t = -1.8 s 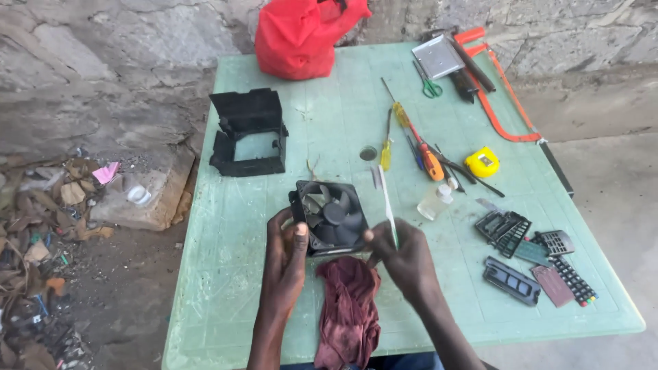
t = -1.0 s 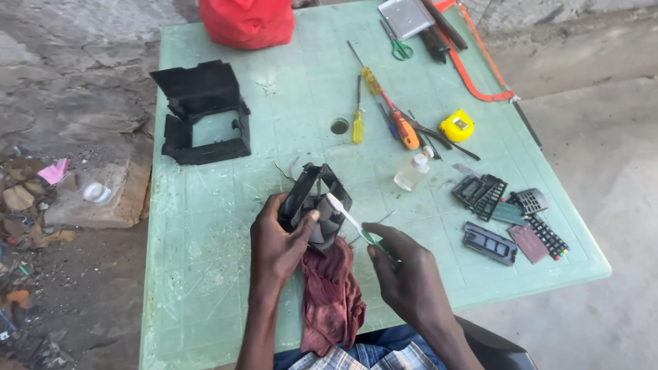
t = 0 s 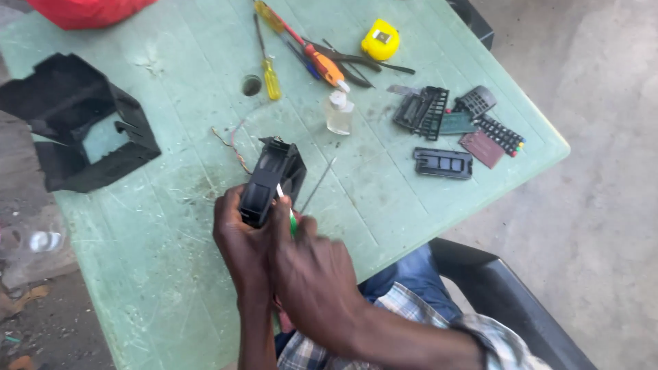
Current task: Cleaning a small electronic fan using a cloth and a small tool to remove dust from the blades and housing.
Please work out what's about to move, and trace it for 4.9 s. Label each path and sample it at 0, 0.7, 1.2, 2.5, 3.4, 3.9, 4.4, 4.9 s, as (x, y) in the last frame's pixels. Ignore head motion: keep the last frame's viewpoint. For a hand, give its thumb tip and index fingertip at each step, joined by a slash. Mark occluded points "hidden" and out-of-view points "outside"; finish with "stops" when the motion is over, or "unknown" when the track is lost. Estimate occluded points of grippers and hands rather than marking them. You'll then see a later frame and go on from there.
small black cooling fan: (273, 182) (275, 186) (275, 181) (282, 181) (282, 175) (284, 172) (303, 175) (312, 174)
white and green toothbrush: (288, 210) (315, 236) (294, 211) (338, 219) (301, 202) (303, 190) (314, 196) (318, 203)
left hand: (287, 200)/(267, 197) (269, 209)/(262, 197) (274, 201)/(263, 200) (285, 216)/(255, 187) (254, 188)/(255, 172) (282, 190)/(270, 173) (307, 189)/(277, 185) (323, 185)/(294, 187)
right hand: (285, 268)/(286, 199) (364, 318)/(327, 239) (296, 255)/(291, 203) (372, 262)/(350, 230) (334, 243)/(304, 205) (329, 243)/(310, 194) (293, 225)/(311, 179) (312, 233)/(319, 185)

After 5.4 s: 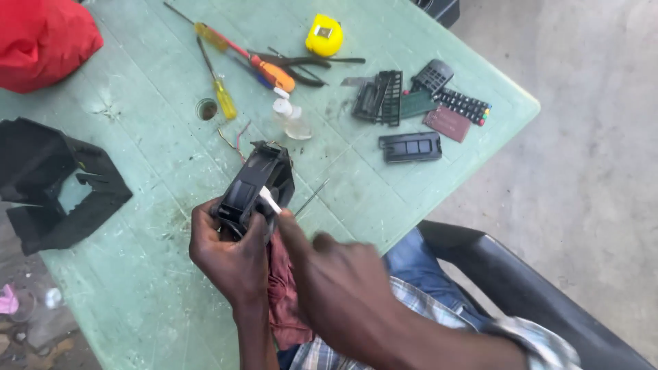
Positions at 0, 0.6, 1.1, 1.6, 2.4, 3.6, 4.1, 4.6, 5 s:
small black cooling fan: (256, 188) (226, 206) (201, 175) (192, 163) (204, 168) (195, 154) (189, 156) (186, 165) (183, 165)
white and green toothbrush: (277, 209) (285, 212) (242, 184) (211, 174) (236, 226) (214, 174) (227, 212) (233, 191) (235, 204)
left hand: (255, 213)/(234, 205) (223, 205)/(200, 188) (194, 195)/(170, 169) (200, 168)/(168, 156) (203, 192)/(172, 180) (203, 171)/(168, 164) (194, 184)/(158, 165) (190, 184)/(157, 169) (193, 188)/(156, 167)
right hand: (302, 289)/(285, 219) (323, 251)/(296, 214) (282, 214)/(253, 186) (246, 225)/(218, 184) (272, 291)/(254, 238) (250, 224)/(211, 172) (260, 223)/(233, 213) (273, 215)/(244, 192) (272, 225)/(244, 205)

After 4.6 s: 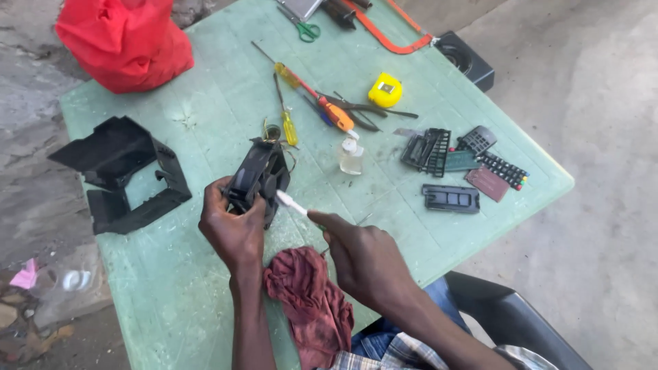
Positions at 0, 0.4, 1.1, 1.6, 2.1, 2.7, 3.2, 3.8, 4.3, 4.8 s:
small black cooling fan: (258, 181) (256, 181) (271, 187) (272, 181) (274, 171) (278, 171) (277, 169) (286, 177) (288, 174) (288, 169)
white and green toothbrush: (302, 211) (305, 222) (300, 206) (316, 200) (294, 191) (327, 202) (310, 185) (315, 201) (315, 197) (305, 190)
left hand: (256, 198)/(235, 181) (259, 202)/(235, 179) (266, 201)/(249, 164) (266, 205)/(248, 178) (277, 195)/(260, 191) (280, 193)/(253, 175) (274, 196)/(262, 186) (293, 199)/(280, 162) (293, 188)/(273, 174) (296, 186)/(275, 183)
right hand: (333, 237)/(310, 213) (335, 246)/(311, 225) (330, 231)/(307, 210) (347, 227)/(324, 206) (315, 229)/(288, 183) (363, 255)/(336, 203) (336, 207)/(316, 189) (343, 231)/(321, 204) (345, 232)/(323, 200) (307, 237)/(297, 183)

